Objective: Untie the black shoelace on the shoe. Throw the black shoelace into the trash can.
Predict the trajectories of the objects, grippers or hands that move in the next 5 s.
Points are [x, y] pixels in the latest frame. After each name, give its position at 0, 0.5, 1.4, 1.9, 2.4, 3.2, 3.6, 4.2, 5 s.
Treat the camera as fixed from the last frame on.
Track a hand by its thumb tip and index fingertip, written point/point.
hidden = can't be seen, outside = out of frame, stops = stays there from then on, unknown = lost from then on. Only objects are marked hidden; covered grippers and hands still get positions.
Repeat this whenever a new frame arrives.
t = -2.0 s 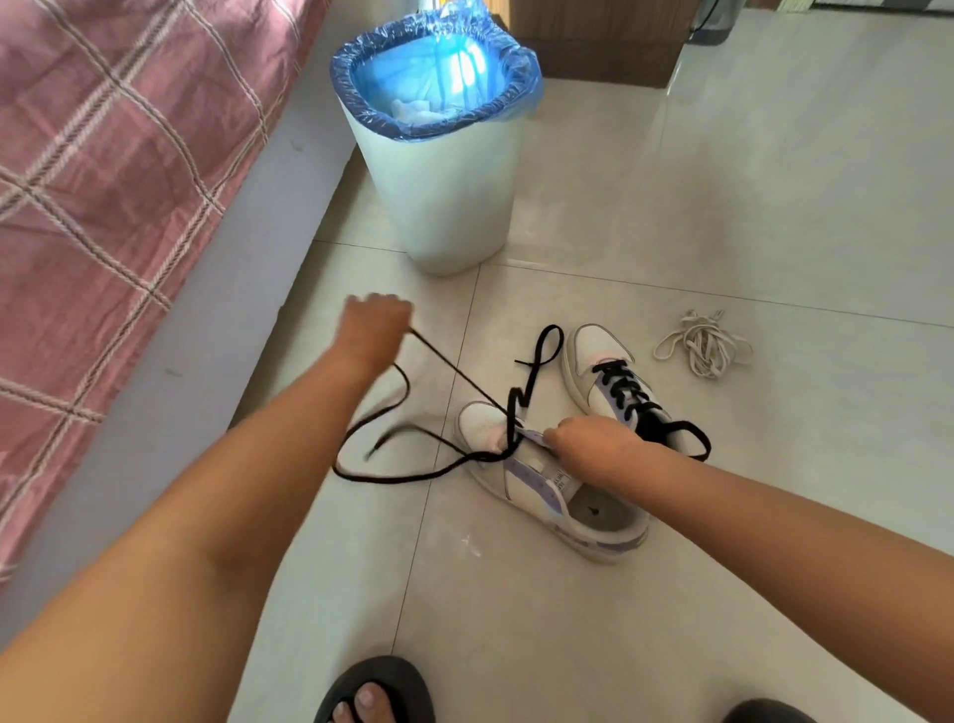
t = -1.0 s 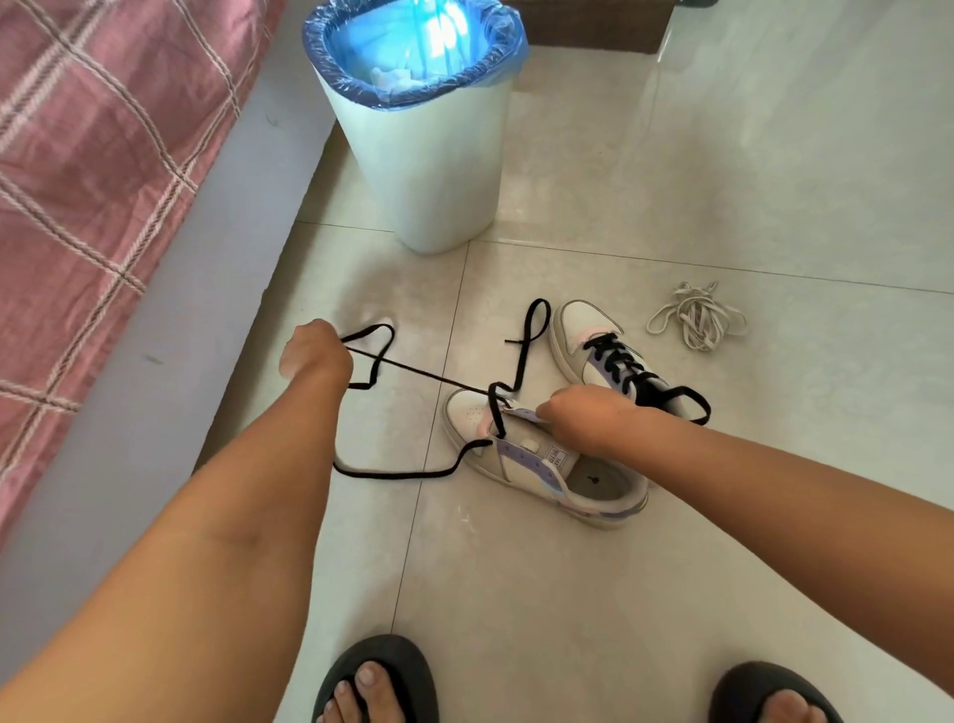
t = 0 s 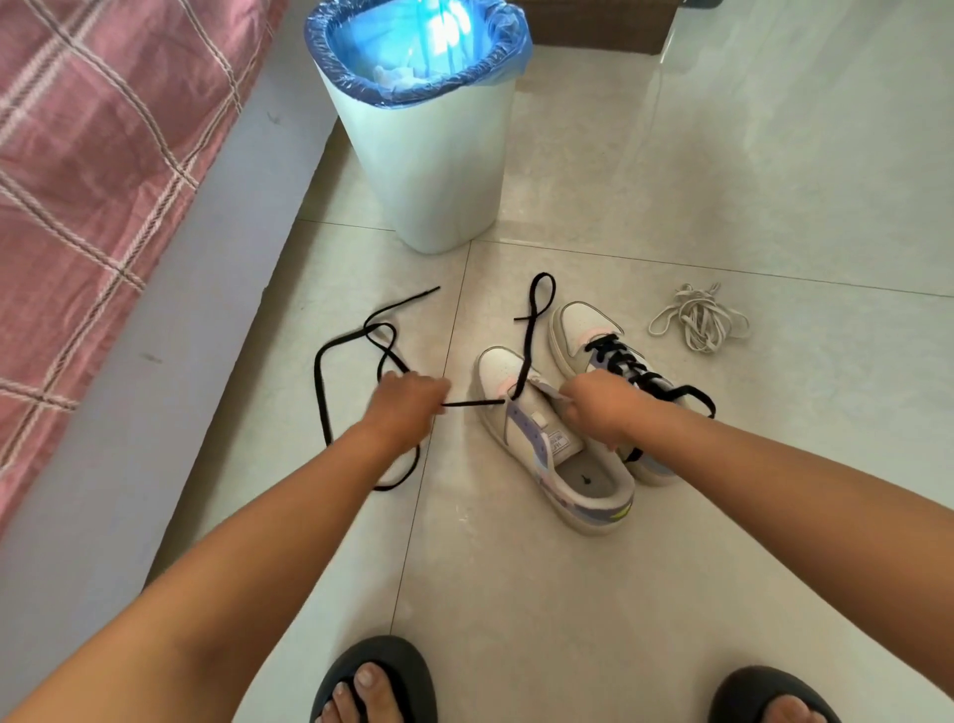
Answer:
white and purple sneaker: [552, 443] [582, 431] [567, 432] [575, 422] [573, 426] [530, 442] [528, 429] stops
black shoelace: [395, 365] [352, 401] [365, 384] [370, 387] [397, 379] [412, 435] [455, 335] [463, 212] [382, 59]
left hand: [413, 402]/[424, 399] [276, 468]/[275, 461] [511, 384]/[495, 379] [332, 413]/[336, 412] [393, 406]/[388, 316] [454, 443]/[451, 439] [432, 284]/[436, 269] [479, 261]/[431, 182] outside
right hand: [575, 402]/[585, 420] [619, 402]/[620, 414] [592, 397]/[596, 412] [614, 398]/[614, 411] [600, 403]/[603, 414] [525, 423]/[519, 349] [431, 347]/[422, 358] [457, 139]/[450, 155] [425, 120]/[426, 131]

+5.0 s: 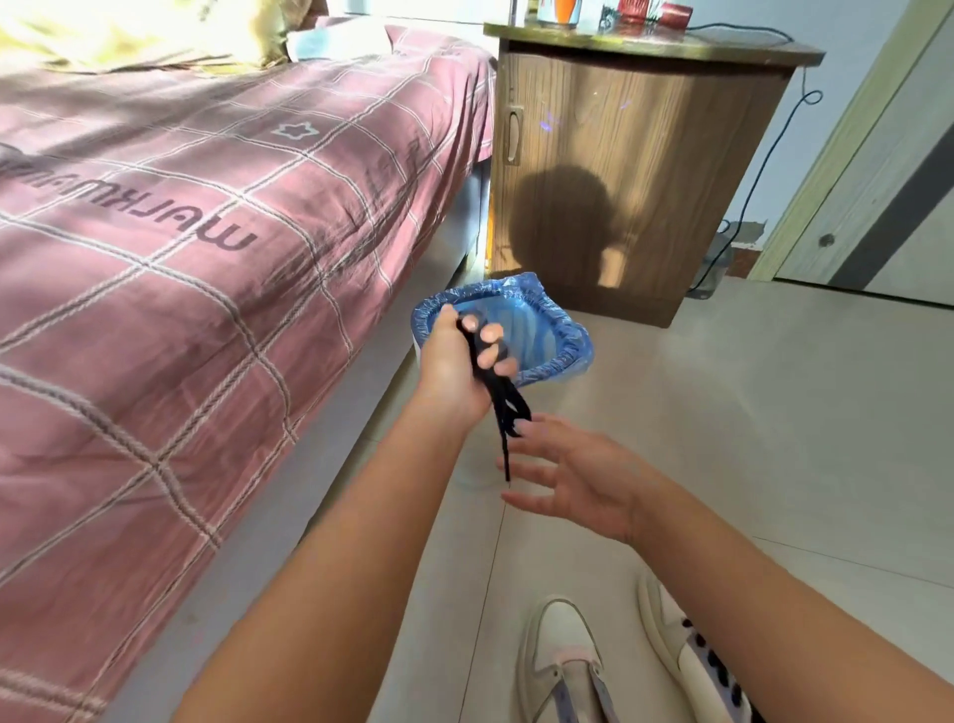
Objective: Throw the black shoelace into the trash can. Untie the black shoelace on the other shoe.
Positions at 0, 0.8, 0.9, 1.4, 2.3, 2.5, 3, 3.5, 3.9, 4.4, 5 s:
white and purple sneaker: [566, 678] [566, 678] [566, 678] [564, 687] outside stops
white and purple sneaker: [698, 663] [698, 663] [698, 663] outside outside outside outside outside outside outside outside
black shoelace: [715, 668] [715, 668] [715, 668] [715, 668] outside outside [744, 714] outside [749, 705] [744, 708] [787, 699]
left hand: [454, 288]/[475, 308] [589, 530]/[584, 533] outside/[642, 678] [575, 671]/[594, 632] outside [728, 718]/[715, 704] [730, 696]/[713, 710] [789, 483]/[826, 515] [749, 561]/[752, 565] [709, 644]/[710, 644] [753, 344]/[771, 357]
right hand: [518, 424]/[513, 425] [751, 618]/[737, 617] [789, 701]/[770, 667] outside/[733, 704] [777, 678]/[764, 677] [773, 721]/[778, 674] outside/[729, 672] outside/[725, 709] outside/[712, 701] outside/[703, 671] outside/[710, 716]

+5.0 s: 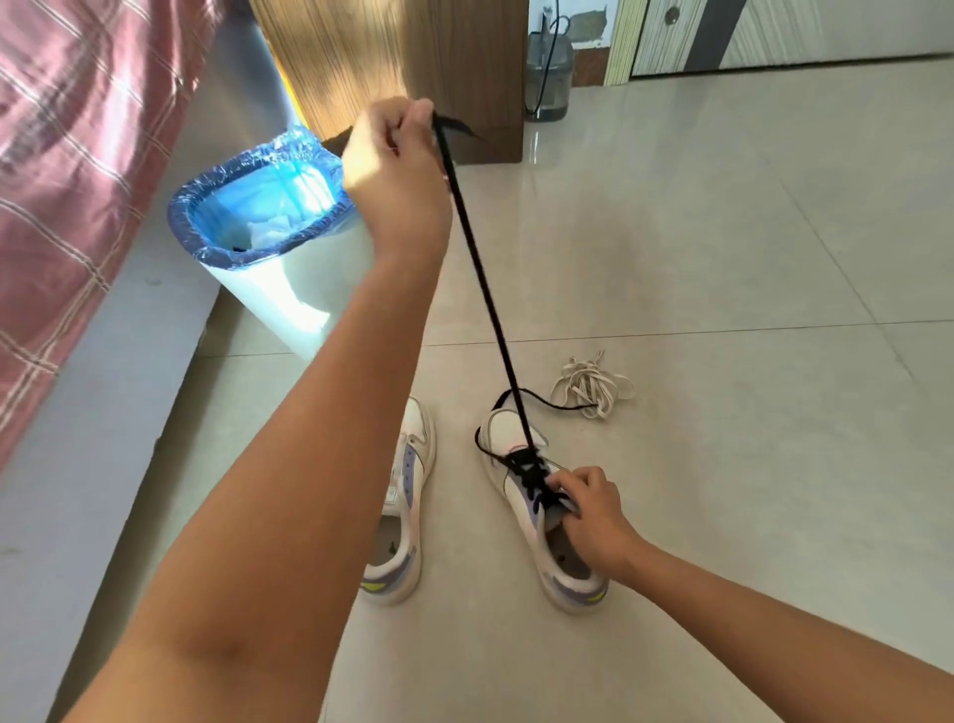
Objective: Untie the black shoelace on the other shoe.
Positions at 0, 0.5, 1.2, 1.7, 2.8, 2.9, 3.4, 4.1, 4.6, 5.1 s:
white and purple sneaker: [543, 504] [540, 502] [532, 515] [539, 527] [548, 514] [549, 507] [548, 490] [562, 483] stops
black shoelace: [525, 444] [537, 469] [530, 475] [546, 473] [546, 477] [546, 466] [546, 455] [559, 433] [565, 443] [563, 457]
left hand: [440, 127]/[447, 136] [541, 512]/[524, 497] [530, 522]/[530, 513] [540, 506]/[543, 501] [531, 442]/[536, 505] [525, 431]/[532, 492] [502, 439]/[513, 487] [461, 402]/[451, 452] [442, 413]/[425, 445] [534, 457]/[521, 447]
right hand: [570, 505]/[542, 483] [558, 498]/[549, 486] [534, 520]/[546, 520] [567, 448]/[568, 489] [555, 431]/[559, 481] [559, 421]/[575, 471] [614, 417]/[604, 455] [668, 379]/[689, 430] [756, 378]/[776, 414] [612, 455]/[608, 451]

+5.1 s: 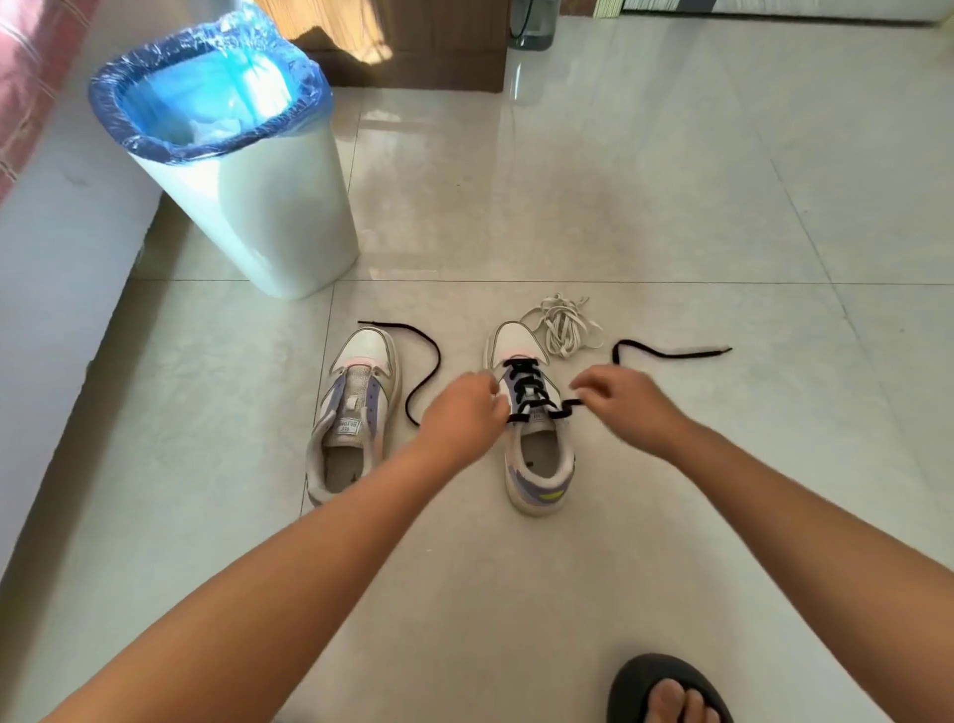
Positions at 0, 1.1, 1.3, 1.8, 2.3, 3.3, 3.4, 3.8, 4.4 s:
white and purple sneaker: [531, 419] [557, 439] [546, 442] [548, 449] [550, 449] [549, 447] [546, 447] [539, 448] [538, 433]
black shoelace: [531, 394] [557, 404] [547, 417] [549, 426] [551, 425] [549, 421] [547, 421] [542, 422] [539, 402]
left hand: [503, 390]/[489, 382] [528, 441]/[519, 411] [532, 446]/[512, 418] [533, 473]/[518, 431] [540, 439]/[520, 456] [523, 432]/[517, 449] [520, 429]/[509, 443] [503, 420]/[488, 432] [519, 413]/[514, 433]
right hand: [579, 391]/[576, 388] [592, 454]/[616, 441] [567, 452]/[592, 440] [564, 461]/[581, 439] [567, 467]/[602, 462] [565, 473]/[583, 469] [559, 479]/[587, 483] [589, 459]/[602, 472] [560, 440]/[589, 440]

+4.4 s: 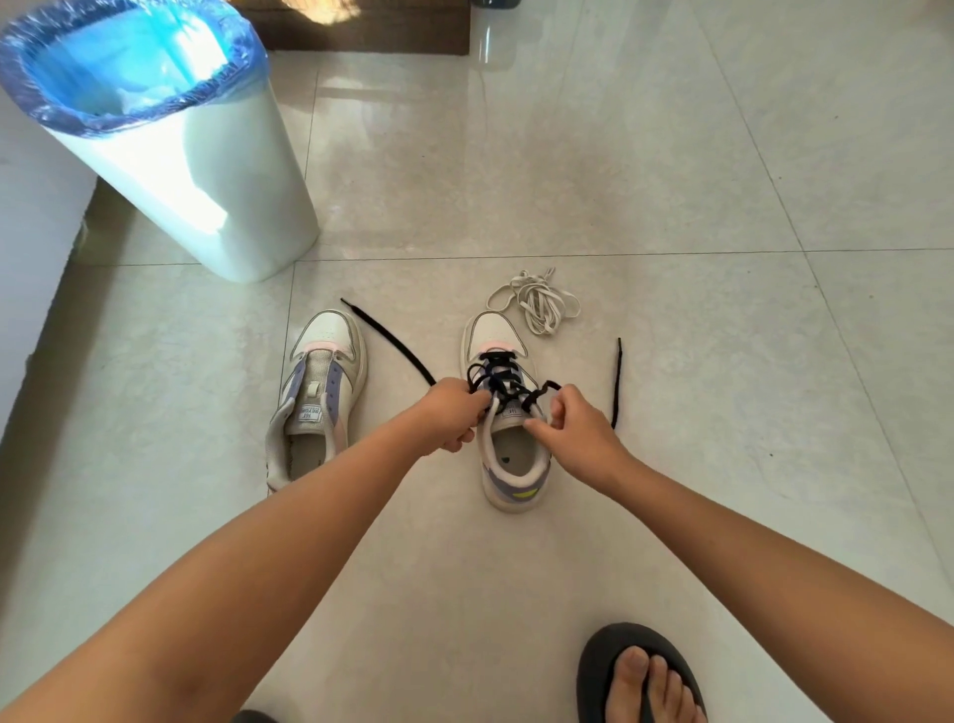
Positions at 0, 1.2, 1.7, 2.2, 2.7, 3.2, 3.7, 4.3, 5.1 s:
white and purple sneaker: [505, 413] [518, 410] [543, 414] [536, 413] [535, 421] [525, 413] [518, 414] [512, 419] [505, 418]
black shoelace: [505, 382] [513, 381] [537, 381] [540, 381] [526, 388] [523, 382] [521, 380] [512, 380] [512, 385]
left hand: [485, 394]/[480, 414] [461, 389]/[465, 407] [472, 388]/[453, 413] [509, 423]/[490, 415] [502, 424]/[489, 418] [492, 434]/[477, 427] [485, 439]/[469, 431] [464, 451]/[465, 442] [458, 458]/[464, 453]
right hand: [528, 419]/[555, 419] [552, 422]/[562, 420] [566, 425]/[579, 422] [569, 391]/[591, 394] [534, 370]/[559, 375] [586, 394]/[584, 395] [570, 377]/[568, 372] [553, 370]/[562, 399] [645, 313]/[631, 332]

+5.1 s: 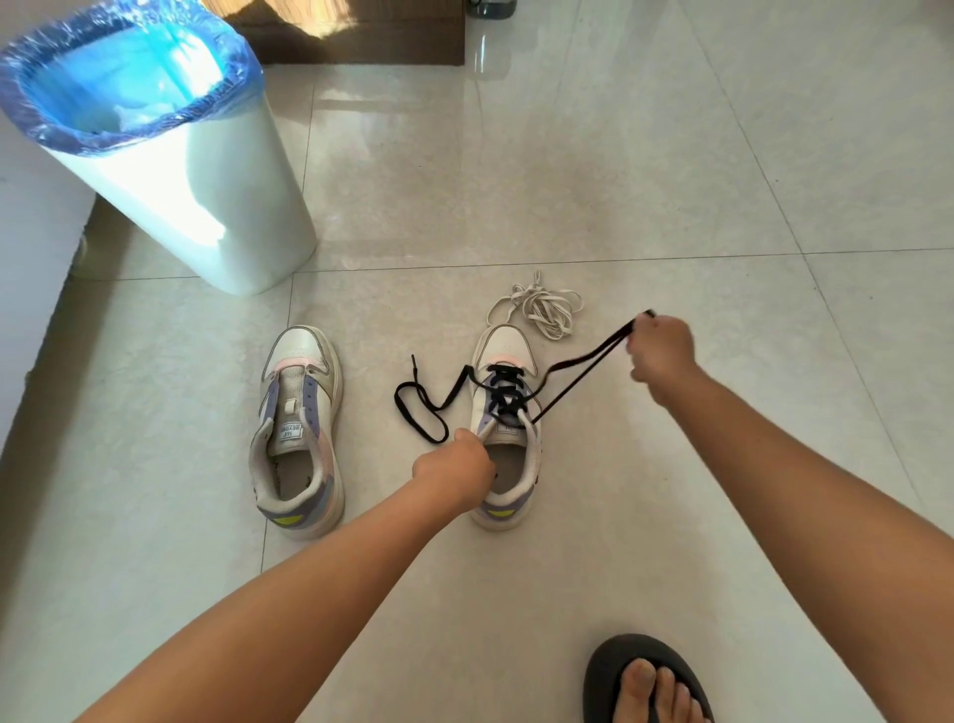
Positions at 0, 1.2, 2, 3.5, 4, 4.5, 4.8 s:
white and purple sneaker: [505, 426] [507, 426] [518, 447] [510, 444] [508, 444] [514, 448] [522, 446]
black shoelace: [511, 394] [508, 386] [514, 409] [509, 406] [502, 406] [505, 411] [494, 406]
left hand: [458, 468]/[465, 462] [489, 410]/[475, 403] [503, 416]/[485, 434] [491, 420]/[483, 436] [481, 426]/[475, 444] [489, 431]/[482, 457] [391, 383]/[391, 383]
right hand: [644, 319]/[630, 339] [527, 421]/[539, 404] [531, 418]/[539, 427] [526, 439]/[537, 436] [525, 440]/[537, 431] [531, 441]/[543, 436] [546, 442]/[554, 438]

